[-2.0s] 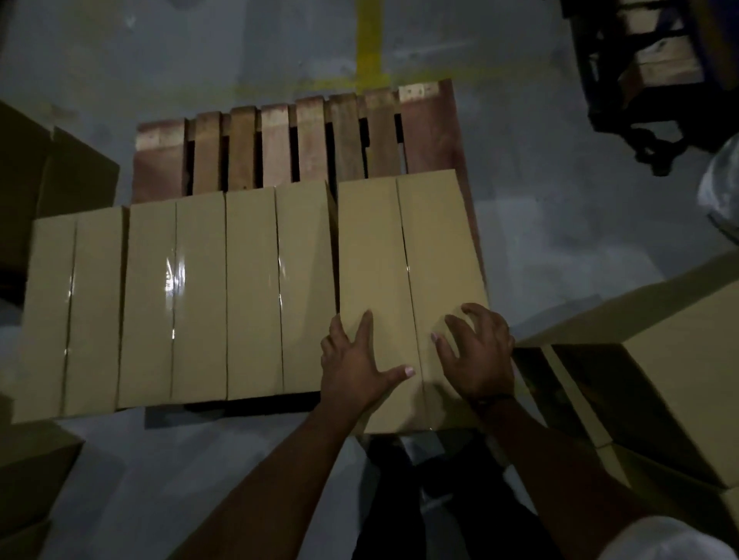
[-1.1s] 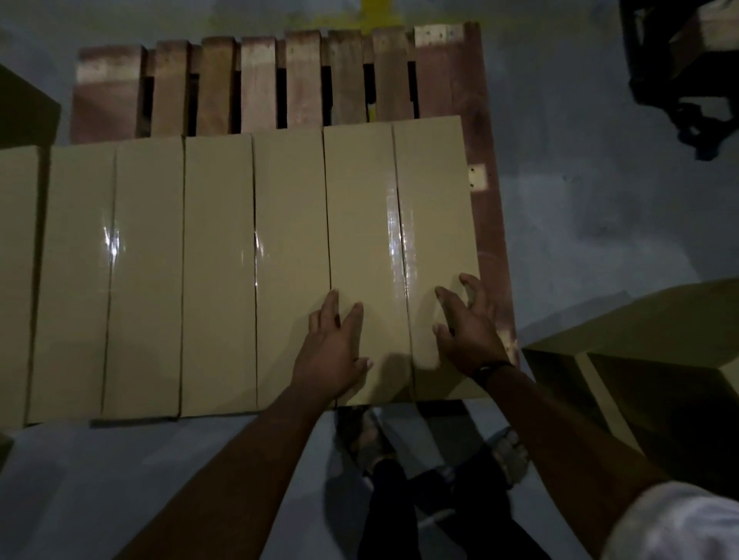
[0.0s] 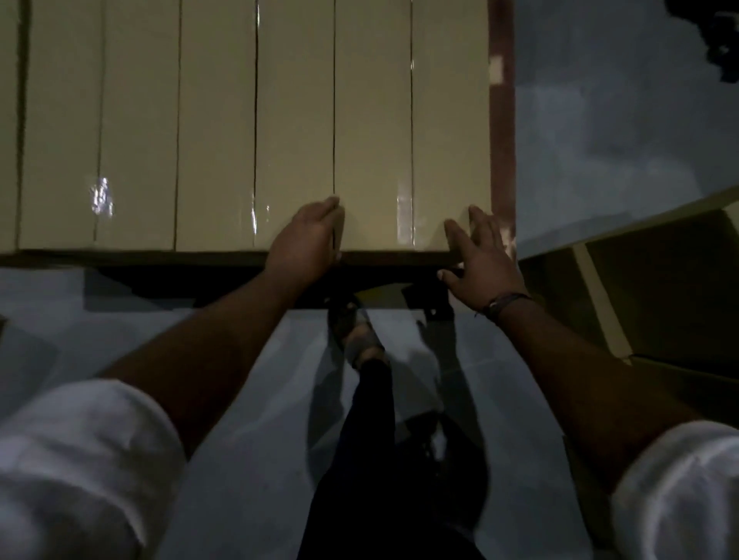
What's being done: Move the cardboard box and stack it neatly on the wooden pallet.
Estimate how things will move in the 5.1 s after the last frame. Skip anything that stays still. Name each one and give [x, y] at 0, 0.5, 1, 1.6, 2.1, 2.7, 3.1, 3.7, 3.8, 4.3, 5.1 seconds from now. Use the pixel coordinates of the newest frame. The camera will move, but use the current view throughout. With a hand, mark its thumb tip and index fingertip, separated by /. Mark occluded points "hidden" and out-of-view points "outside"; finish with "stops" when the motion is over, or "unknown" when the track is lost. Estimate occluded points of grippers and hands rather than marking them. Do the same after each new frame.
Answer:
taped brown cardboard box: [412, 115] [410, 110] [410, 106] [403, 108] [396, 113] [399, 81] stops
taped brown cardboard box: [681, 289] [681, 289] [681, 289] [681, 289] [681, 289] [681, 289] [681, 289] [681, 289] [681, 289] outside outside
left hand: [332, 261]/[337, 208] [338, 254]/[338, 205] [360, 210]/[342, 151] [359, 206]/[333, 132] [352, 211]/[325, 134] [460, 240]/[460, 175] [647, 349]/[633, 259] outside outside outside outside
right hand: [443, 272]/[452, 219] [453, 255]/[470, 220] [461, 159]/[496, 141] [435, 180]/[486, 141] [423, 186]/[481, 145] [492, 233]/[553, 182] [719, 350]/outside outside outside outside outside

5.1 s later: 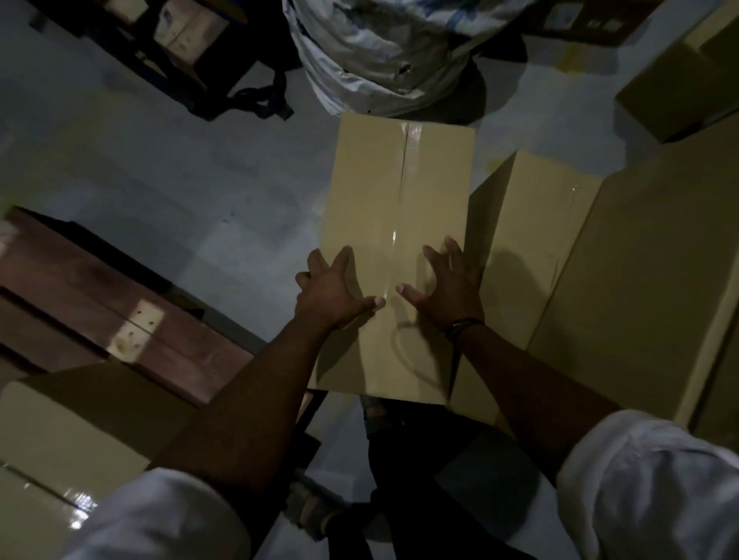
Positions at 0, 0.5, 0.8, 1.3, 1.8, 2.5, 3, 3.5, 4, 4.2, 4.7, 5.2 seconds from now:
taped brown cardboard box: [396, 254] [264, 315] [187, 376] [177, 391] [178, 387] [173, 403] [167, 398] [161, 392] [166, 381] [162, 383] [161, 394] [163, 398]
left hand: [384, 300]/[345, 246] [262, 381]/[200, 333] [197, 446]/[126, 417] [193, 460]/[133, 443] [222, 470]/[160, 440] [260, 520]/[201, 486] [250, 520]/[206, 489] [257, 486]/[215, 464] [293, 439]/[252, 402] [290, 442]/[243, 410] [262, 478]/[183, 463] [253, 493]/[173, 479]
right hand: [400, 286]/[427, 248] [276, 345]/[287, 293] [206, 397]/[201, 349] [194, 402]/[181, 366] [218, 399]/[200, 358] [286, 479]/[264, 413] [292, 456]/[259, 413] [308, 391]/[319, 363] [321, 380]/[324, 362] [298, 392]/[299, 372] [271, 384]/[270, 355] [261, 381]/[260, 348]

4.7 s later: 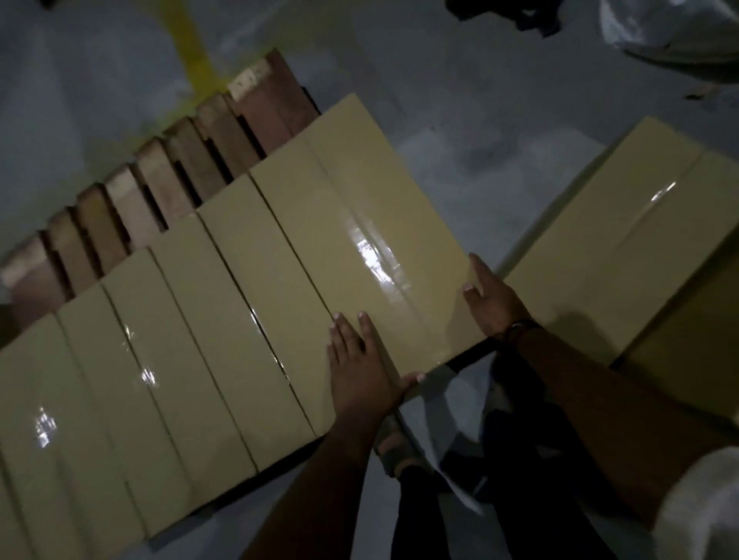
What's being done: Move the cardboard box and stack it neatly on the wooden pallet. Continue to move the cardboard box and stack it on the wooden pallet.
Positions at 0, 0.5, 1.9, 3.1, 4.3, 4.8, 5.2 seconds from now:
taped brown cardboard box: [364, 237] [366, 240] [323, 241] stops
left hand: [425, 371]/[356, 313] [409, 381]/[341, 323] outside outside outside outside outside
right hand: [468, 284]/[475, 254] [457, 276]/[467, 243] outside/[122, 461] outside outside outside outside

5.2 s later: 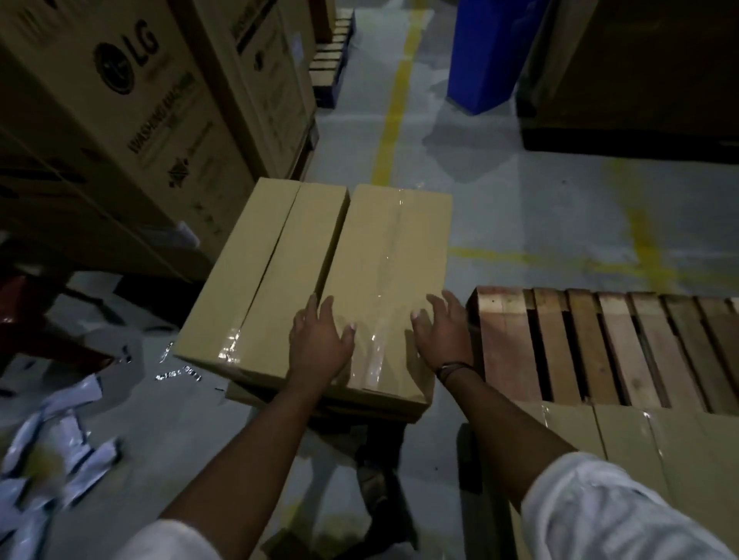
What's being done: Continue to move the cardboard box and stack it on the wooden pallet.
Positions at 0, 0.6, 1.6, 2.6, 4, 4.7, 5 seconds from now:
taped brown cardboard box: [387, 289] [398, 297] [649, 244] [654, 127] [620, 207] [532, 261] [510, 297]
left hand: [351, 325]/[327, 300] [386, 287]/[359, 259] [691, 197]/[647, 171] [683, 45]/[681, 34] [649, 134]/[691, 158] [562, 187]/[591, 228] [542, 238]/[562, 272]
right hand: [417, 315]/[427, 302] [409, 288]/[437, 278] [698, 212]/[729, 223] [679, 65]/[696, 91] [643, 152]/[628, 177] [562, 205]/[535, 234] [532, 246]/[511, 270]

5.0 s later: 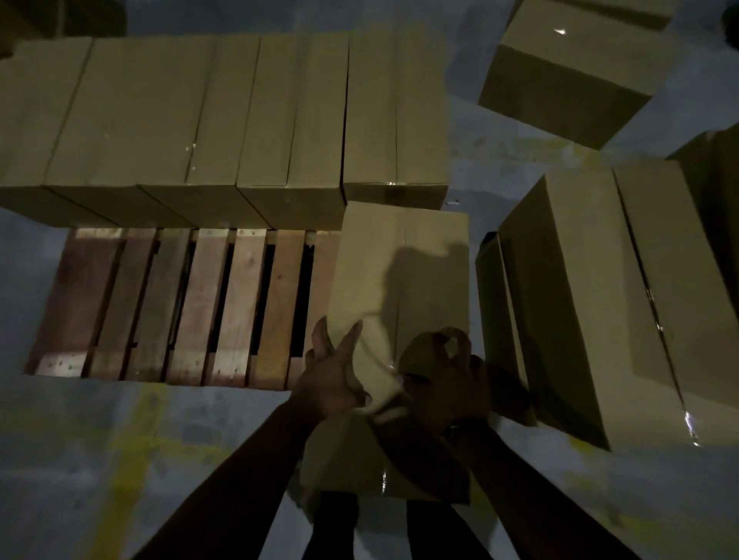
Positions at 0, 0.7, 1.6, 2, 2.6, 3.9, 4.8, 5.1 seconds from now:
taped brown cardboard box: [395, 341] [393, 304] [394, 302] [396, 300] [395, 295] [394, 297] [376, 289] [376, 289]
left hand: [369, 402]/[357, 317] [364, 360]/[354, 290] [360, 354]/[355, 286] [362, 354]/[353, 292] [337, 421]/[333, 368] [333, 456]/[330, 404] [427, 419]/[436, 393] [517, 379]/[519, 364]
right hand: [398, 377]/[428, 341] [398, 342]/[421, 306] [398, 335]/[419, 301] [399, 340]/[420, 302] [386, 418]/[412, 377] [429, 439]/[436, 407] [519, 416]/[543, 397] [625, 417]/[627, 390]

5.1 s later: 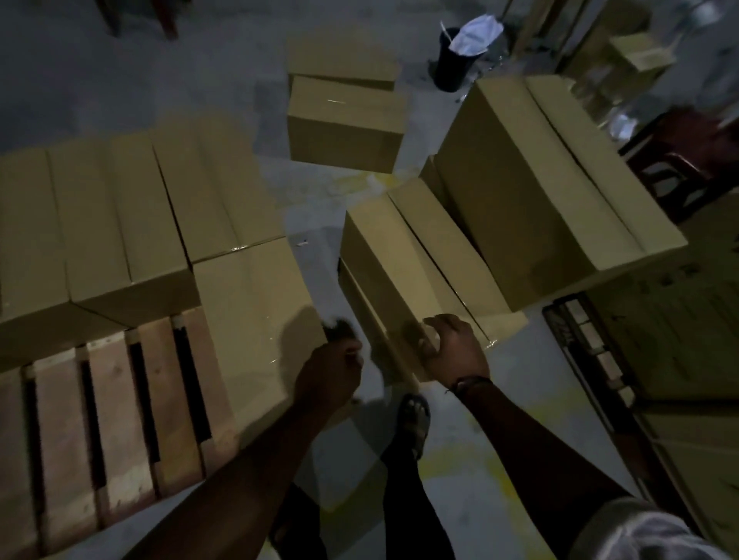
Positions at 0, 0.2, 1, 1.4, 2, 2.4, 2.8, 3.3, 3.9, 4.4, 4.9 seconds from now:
taped brown cardboard box: [431, 266] [431, 266] [423, 270] [406, 266] [353, 304] [315, 355] [197, 477] [49, 498] [141, 436] [157, 397] [165, 388]
left hand: [360, 354]/[361, 344] [393, 333]/[389, 324] [441, 291]/[404, 269] [418, 280]/[375, 253] [350, 335]/[299, 289] [302, 411]/[236, 353] outside/[65, 497] outside [89, 508]/[44, 443] [121, 462]/[72, 407] [134, 445]/[92, 392]
right hand: [426, 346]/[426, 330] [448, 309]/[450, 291] [439, 266]/[447, 240] [416, 260]/[427, 237] [344, 300]/[366, 271] [293, 366]/[324, 324] [153, 506]/[193, 445] outside/[38, 453] [112, 449]/[140, 407] [144, 412]/[163, 377] [160, 403]/[174, 367]

